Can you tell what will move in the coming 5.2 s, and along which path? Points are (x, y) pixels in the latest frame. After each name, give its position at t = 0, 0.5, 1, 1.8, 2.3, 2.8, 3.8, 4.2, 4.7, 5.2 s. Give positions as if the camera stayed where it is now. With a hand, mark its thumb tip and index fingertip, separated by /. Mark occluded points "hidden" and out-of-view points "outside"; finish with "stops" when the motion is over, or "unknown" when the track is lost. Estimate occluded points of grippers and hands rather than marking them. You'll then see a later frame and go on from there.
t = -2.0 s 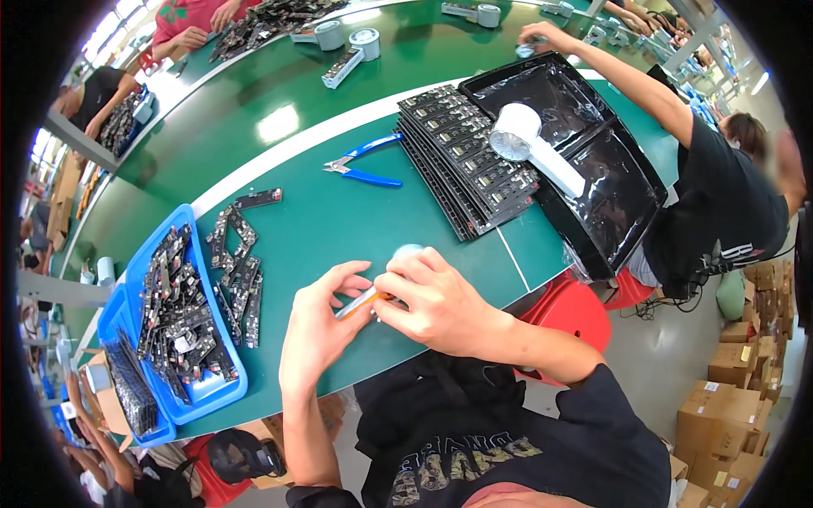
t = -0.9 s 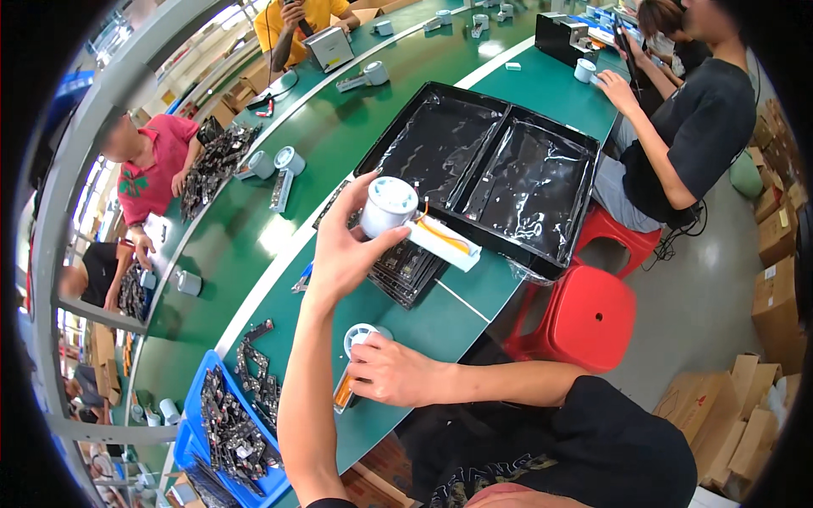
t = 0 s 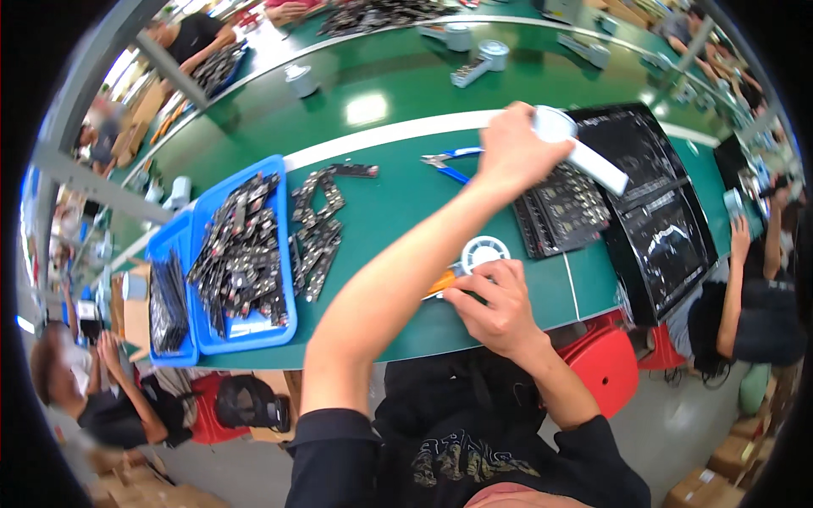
narrow black circuit board: hidden hidden hidden (365, 174) (416, 247) (405, 251) (411, 294) (413, 293) (417, 296) (421, 289)
left hand: (569, 145)/(528, 116) (332, 155)/(330, 146) (300, 201)/(292, 172) (387, 189)/(375, 180) (415, 258)/(422, 237) (407, 256)/(409, 236) (421, 294)/(427, 265) (424, 291)/(431, 264) (424, 291)/(435, 266) (432, 282)/(436, 264)
right hand: (461, 303)/(451, 292) (454, 304)/(446, 295) (450, 304)/(446, 293) (452, 304)/(447, 293) (453, 312)/(447, 298) (449, 301)/(447, 287) (446, 294)/(447, 275) (447, 294)/(446, 275) (449, 293)/(446, 273) (451, 289)/(450, 272)

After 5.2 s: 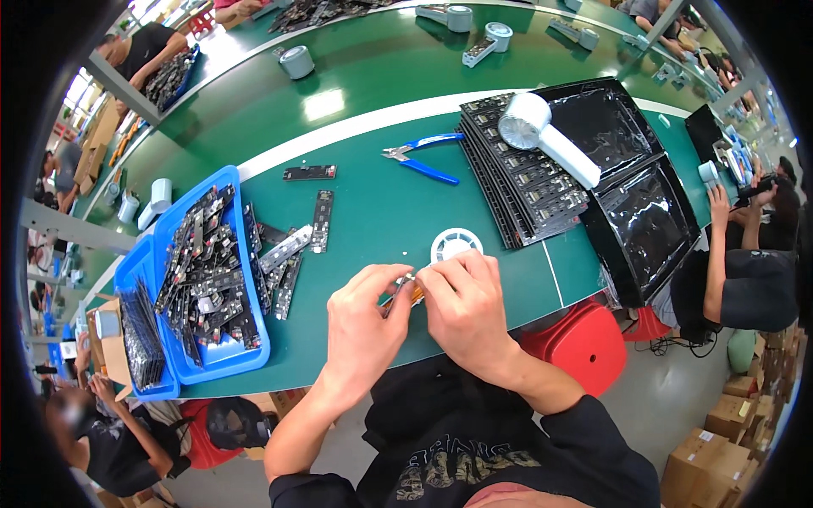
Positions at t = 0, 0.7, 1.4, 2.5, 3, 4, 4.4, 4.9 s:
light blue handheld fan with orange battery: (442, 257) (442, 258) (441, 257) (433, 271) (436, 262) (429, 278) (436, 268) (440, 272)

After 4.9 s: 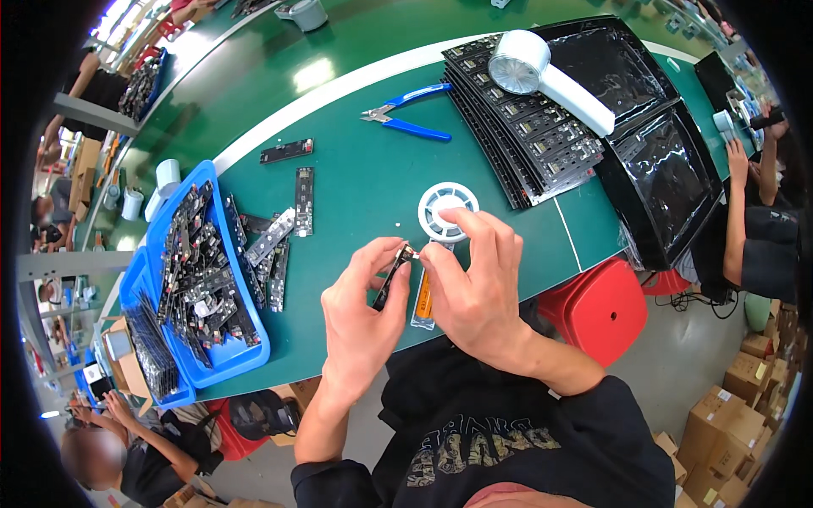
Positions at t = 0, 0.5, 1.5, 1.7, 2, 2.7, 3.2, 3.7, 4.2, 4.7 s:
light blue handheld fan with orange battery: (440, 243) (439, 240) (437, 246) (435, 244) (435, 246) (437, 247) (431, 251) (422, 254) (423, 254) (429, 249)
left hand: (405, 264)/(400, 242) (404, 269)/(401, 243) (401, 270)/(399, 229) (400, 265)/(399, 230) (409, 269)/(404, 257) (407, 266)/(396, 276) (400, 259)/(380, 256) (397, 270)/(373, 247) (409, 272)/(390, 260) (422, 270)/(410, 260)
right hand: (436, 264)/(434, 245) (431, 261)/(434, 245) (434, 259)/(431, 245) (433, 261)/(430, 247) (434, 260)/(431, 254) (429, 266)/(433, 257) (450, 248)/(441, 201) (435, 263)/(435, 248) (428, 296)/(435, 260) (465, 278)/(460, 257)

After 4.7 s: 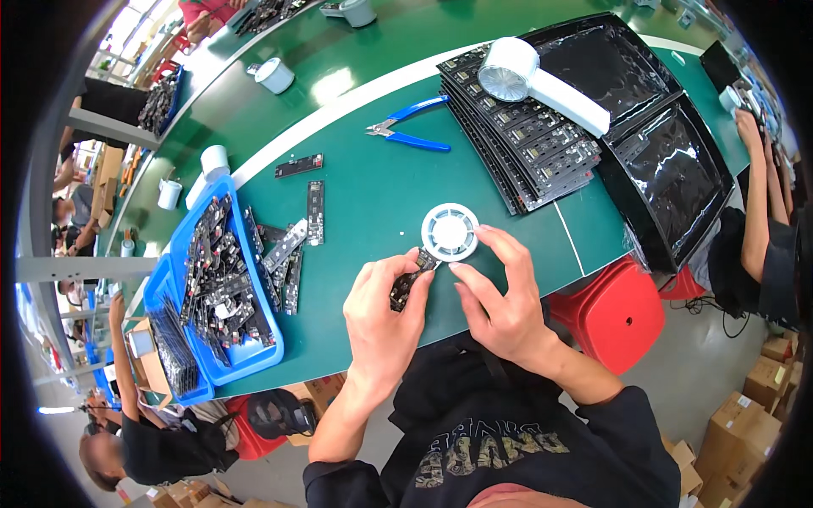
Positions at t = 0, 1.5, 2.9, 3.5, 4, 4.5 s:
left hand: (424, 276)/(412, 267) (422, 276)/(407, 265) (415, 287)/(411, 261) (422, 293)/(420, 261) (439, 308)/(408, 255) (431, 319)/(415, 283)
right hand: (466, 284)/(459, 263) (460, 283)/(456, 267) (457, 289)/(438, 264) (453, 293)/(434, 264) (445, 267)/(443, 222) (446, 268)/(447, 213)

